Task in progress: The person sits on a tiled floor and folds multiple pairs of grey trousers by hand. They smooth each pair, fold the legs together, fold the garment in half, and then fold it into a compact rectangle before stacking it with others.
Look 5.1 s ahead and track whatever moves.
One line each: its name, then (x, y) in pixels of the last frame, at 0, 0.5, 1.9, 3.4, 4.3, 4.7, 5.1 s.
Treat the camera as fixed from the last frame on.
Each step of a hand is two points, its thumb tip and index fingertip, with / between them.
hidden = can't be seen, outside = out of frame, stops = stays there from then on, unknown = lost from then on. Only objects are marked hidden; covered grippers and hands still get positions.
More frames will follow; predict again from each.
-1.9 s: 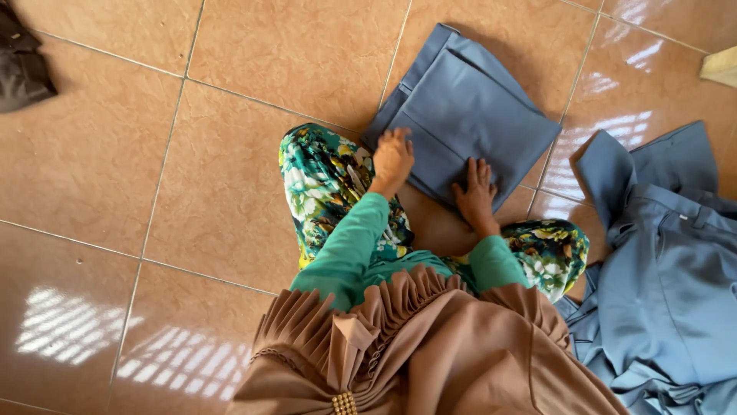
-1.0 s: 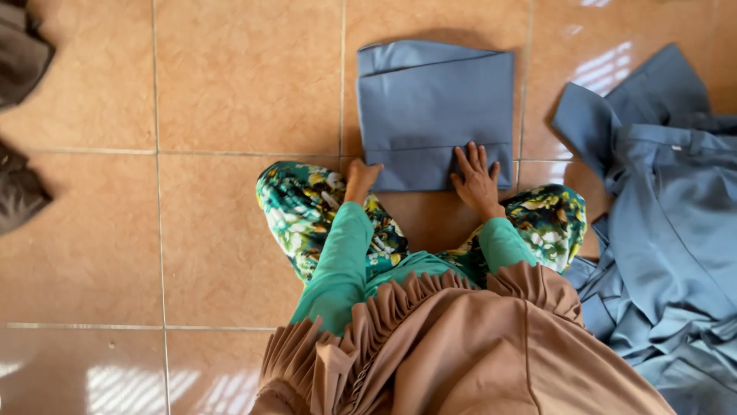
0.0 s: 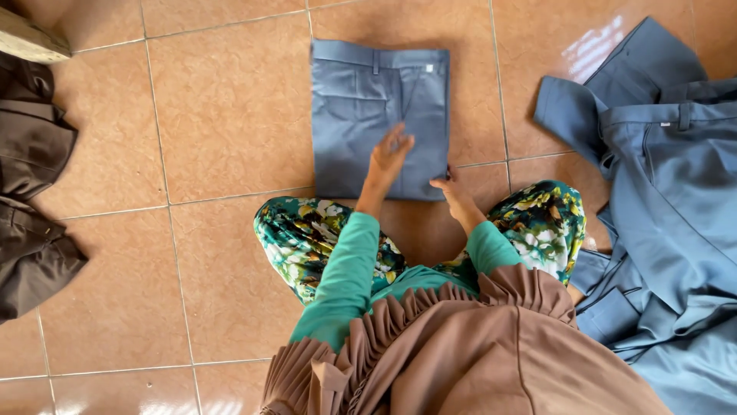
folded grey-blue trousers: (381, 120) (395, 133) (397, 135) (353, 157) (234, 259) (222, 262) (205, 267)
left hand: (411, 140)/(400, 128) (339, 167)/(327, 156) (340, 198)/(336, 200) (300, 214)/(296, 204) (238, 333)/(222, 346) (222, 324)/(186, 342) (215, 268)/(191, 272)
right hand: (421, 181)/(438, 157) (459, 170)/(466, 153) (462, 193)/(470, 190) (391, 114)/(391, 102) (261, 220)/(265, 191) (250, 217)/(246, 188) (217, 256)/(203, 233)

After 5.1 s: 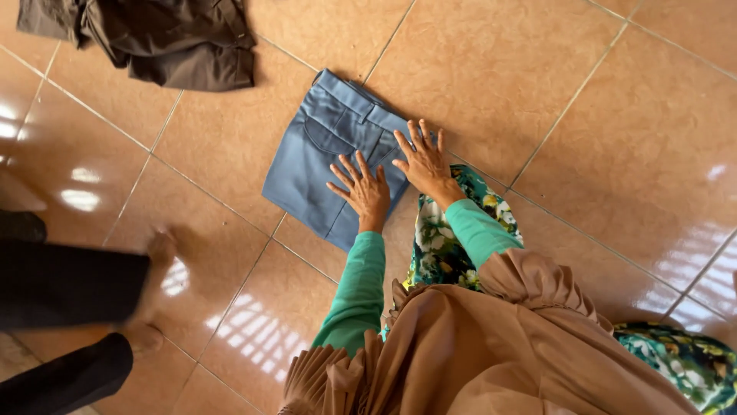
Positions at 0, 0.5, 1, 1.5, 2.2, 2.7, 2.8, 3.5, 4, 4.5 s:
grey-blue trousers: hidden hidden hidden hidden outside outside outside outside outside (650, 229)
left hand: (380, 167)/(356, 153) (475, 150)/(462, 123) (583, 184)/(575, 157) (736, 357)/outside outside outside outside outside/(722, 245) (693, 188)/(662, 176) (490, 119)/(481, 112)
right hand: (394, 159)/(397, 131) (499, 155)/(521, 130) (617, 206)/(652, 192) outside outside outside outside outside (700, 299)/(716, 291) (579, 232)/(582, 219)

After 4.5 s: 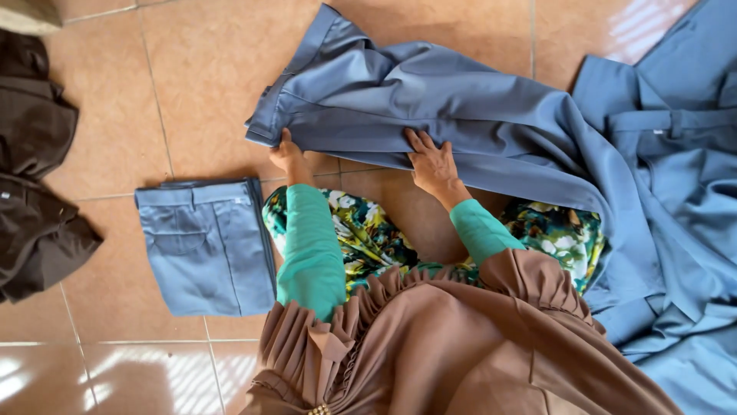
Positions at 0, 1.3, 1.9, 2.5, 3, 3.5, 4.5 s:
grey-blue trousers: (472, 121) (404, 122) (369, 115) (371, 108) (369, 120) (375, 124) (366, 122)
left hand: (292, 128)/(282, 127) (329, 135)/(337, 151) (209, 136)/(206, 145) (209, 130)/(216, 134) (323, 157)/(304, 139) (335, 157)/(338, 150) (336, 143)/(308, 127)
right hand: (416, 170)/(412, 156) (415, 163)/(412, 161) (444, 191)/(430, 172) (482, 161)/(479, 138) (490, 159)/(483, 156) (516, 181)/(506, 172) (459, 122)/(474, 94)

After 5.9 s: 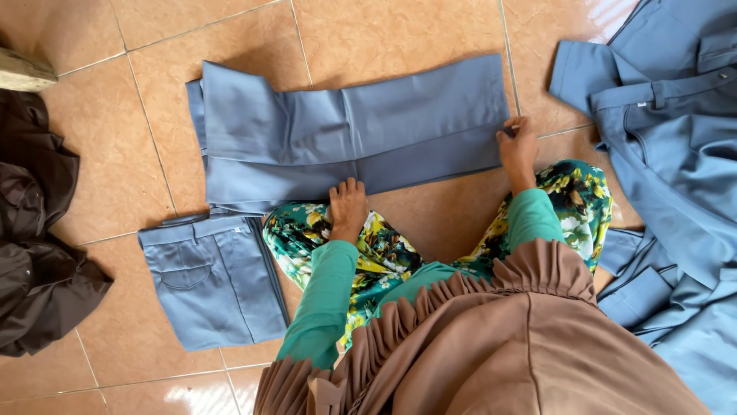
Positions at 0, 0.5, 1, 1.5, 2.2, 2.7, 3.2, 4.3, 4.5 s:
grey-blue trousers: (355, 136) (358, 135) (357, 134) (356, 143) (354, 138) (353, 138) (354, 137) (349, 125) (345, 123)
left hand: (364, 199)/(359, 192) (411, 153)/(411, 131) (410, 154)/(407, 128) (412, 159)/(401, 140) stops
right hand: (501, 130)/(510, 123) (419, 127)/(420, 106) (406, 97)/(405, 64) (405, 153)/(399, 151) (420, 79)/(426, 76) (365, 102)/(361, 80) (348, 115)/(333, 105) (335, 77)/(314, 66) (448, 71)/(449, 47)

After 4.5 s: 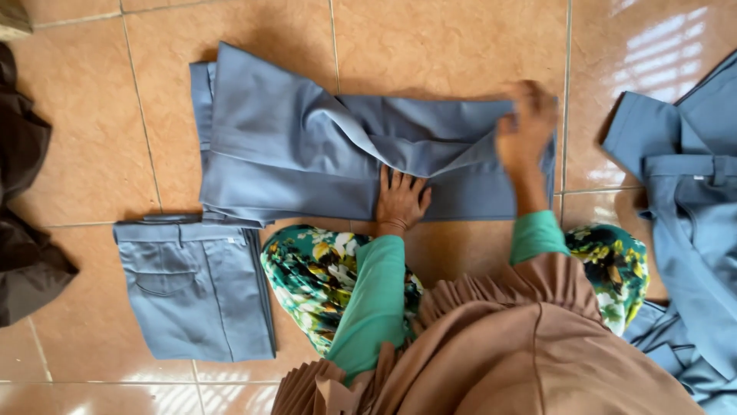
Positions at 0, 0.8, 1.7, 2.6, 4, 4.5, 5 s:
grey-blue trousers: (374, 152) (384, 166) (384, 166) (385, 166) (497, 168) (499, 172) (411, 163)
left hand: (430, 190)/(427, 173) (432, 189)/(434, 163) (436, 159)/(435, 133) (402, 176)/(389, 154) (508, 222)/(505, 227) (552, 215)/(556, 190) (391, 155)/(395, 155)
right hand: (496, 111)/(504, 87) (530, 148)/(569, 138) (490, 155)/(507, 132) (537, 168)/(586, 157) outside unknown

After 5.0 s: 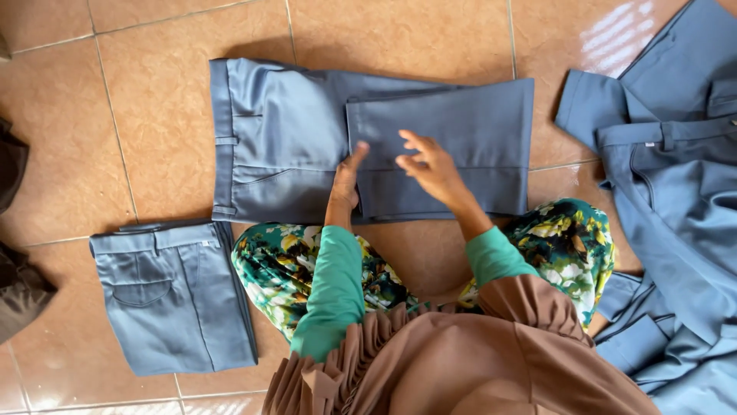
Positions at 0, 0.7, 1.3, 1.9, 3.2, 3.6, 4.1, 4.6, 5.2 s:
grey-blue trousers: (374, 144) (387, 144) (334, 148) (335, 145) (335, 145) (341, 143) (410, 161) (414, 151) (394, 160)
left hand: (356, 139)/(364, 144) (397, 145)/(381, 130) (329, 152)/(311, 145) (415, 164)/(413, 139) (377, 156)/(365, 132) (367, 184)/(345, 165) (434, 194)/(421, 173) (363, 154)/(395, 152) (341, 174)/(318, 159)
right hand: (401, 162)/(404, 132) (542, 134)/(544, 133) (478, 127)/(484, 118) (419, 143)/(421, 121) (467, 137)/(483, 112) (485, 140)/(507, 126) (590, 142)/(599, 129) (391, 181)/(391, 160) (478, 145)/(472, 139)

